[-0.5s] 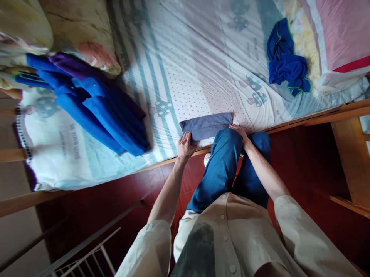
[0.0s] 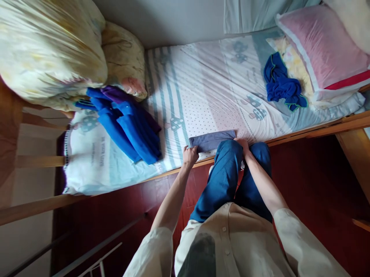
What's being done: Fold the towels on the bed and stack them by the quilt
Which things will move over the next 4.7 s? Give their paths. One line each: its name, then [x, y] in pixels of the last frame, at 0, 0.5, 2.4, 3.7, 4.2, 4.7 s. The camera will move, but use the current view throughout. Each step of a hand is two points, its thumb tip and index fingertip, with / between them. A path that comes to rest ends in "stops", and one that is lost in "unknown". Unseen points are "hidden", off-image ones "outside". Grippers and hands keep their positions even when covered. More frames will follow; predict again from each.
grey-purple towel with lettering: [213, 140] [212, 138] [212, 140] [211, 139] [187, 140] [148, 141]
left hand: [196, 152]/[199, 147] [193, 145]/[191, 145] [189, 141]/[190, 146] [191, 140]/[190, 141] [193, 141]/[192, 134] [181, 152]/[171, 144]
right hand: [232, 143]/[232, 145] [231, 135]/[232, 134] [231, 134]/[232, 138] [241, 134]/[240, 131] [196, 147]/[189, 129] [132, 147]/[141, 139]

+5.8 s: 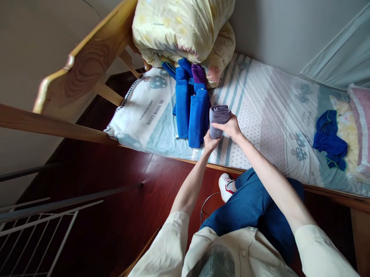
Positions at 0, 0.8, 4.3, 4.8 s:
plain blue towel: [330, 143] [330, 143] [348, 147] [332, 166]
right hand: [209, 123]/[215, 117] [218, 128]/[238, 105] [310, 139]/[311, 134] [279, 173]/[273, 167]

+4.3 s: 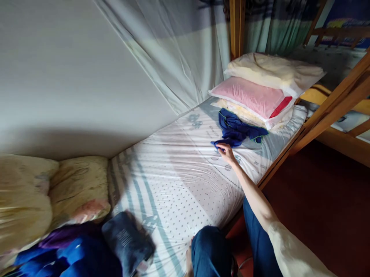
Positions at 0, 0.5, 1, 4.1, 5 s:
plain blue towel: [232, 135] [207, 193] [227, 249] hidden outside
right hand: [218, 149]/[214, 146] [201, 243]/[198, 237] outside outside outside/[357, 193]

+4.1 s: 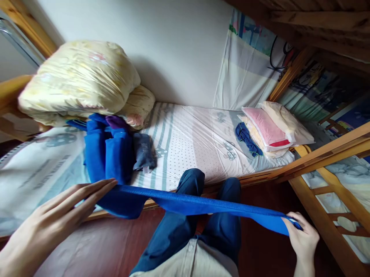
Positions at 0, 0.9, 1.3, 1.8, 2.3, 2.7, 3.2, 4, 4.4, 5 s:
plain blue towel: [194, 205] [189, 189] [200, 167] [204, 169] [209, 140] [204, 140] [203, 155] [200, 158] [196, 158] [196, 158]
left hand: [89, 213]/[109, 185] [100, 169]/[114, 166] [92, 145]/[97, 149] [101, 141]/[106, 142] [145, 117]/[147, 120] [148, 146]/[151, 146] [151, 178]/[155, 178] [172, 171]/[174, 167] [182, 174]/[182, 166] [182, 174]/[182, 167]
right hand: [284, 213]/[285, 217] [292, 178]/[285, 175] [292, 163]/[288, 159] [285, 161]/[283, 157] [260, 133]/[260, 132] [245, 148]/[243, 146] [239, 166]/[237, 166] [235, 164]/[233, 162] [194, 161]/[193, 154] [201, 162]/[198, 156]

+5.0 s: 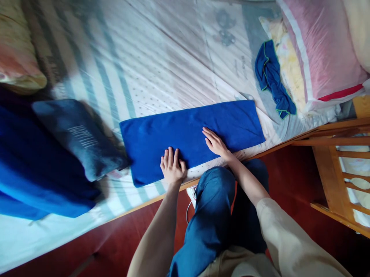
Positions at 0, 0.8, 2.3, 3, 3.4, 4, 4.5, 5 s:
left hand: [181, 160]/[177, 149] [181, 161]/[177, 149] [180, 141]/[176, 129] [165, 136]/[158, 124] [182, 146]/[180, 135] stops
right hand: [205, 138]/[199, 129] [248, 128]/[247, 119] [248, 127]/[249, 119] [248, 127]/[249, 118] [242, 120]/[244, 111] [225, 119]/[225, 108] [243, 114]/[247, 103] [252, 127]/[253, 117]

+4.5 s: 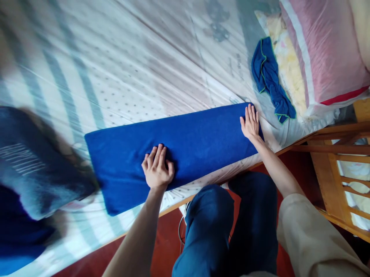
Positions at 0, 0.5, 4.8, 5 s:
plain blue towel: [179, 151] [179, 151] [205, 163] [193, 191]
left hand: [171, 160]/[166, 145] [172, 160]/[166, 145] [175, 101]/[179, 97] [149, 91]/[158, 89]
right hand: [241, 118]/[244, 106] [251, 133]/[251, 122] unknown

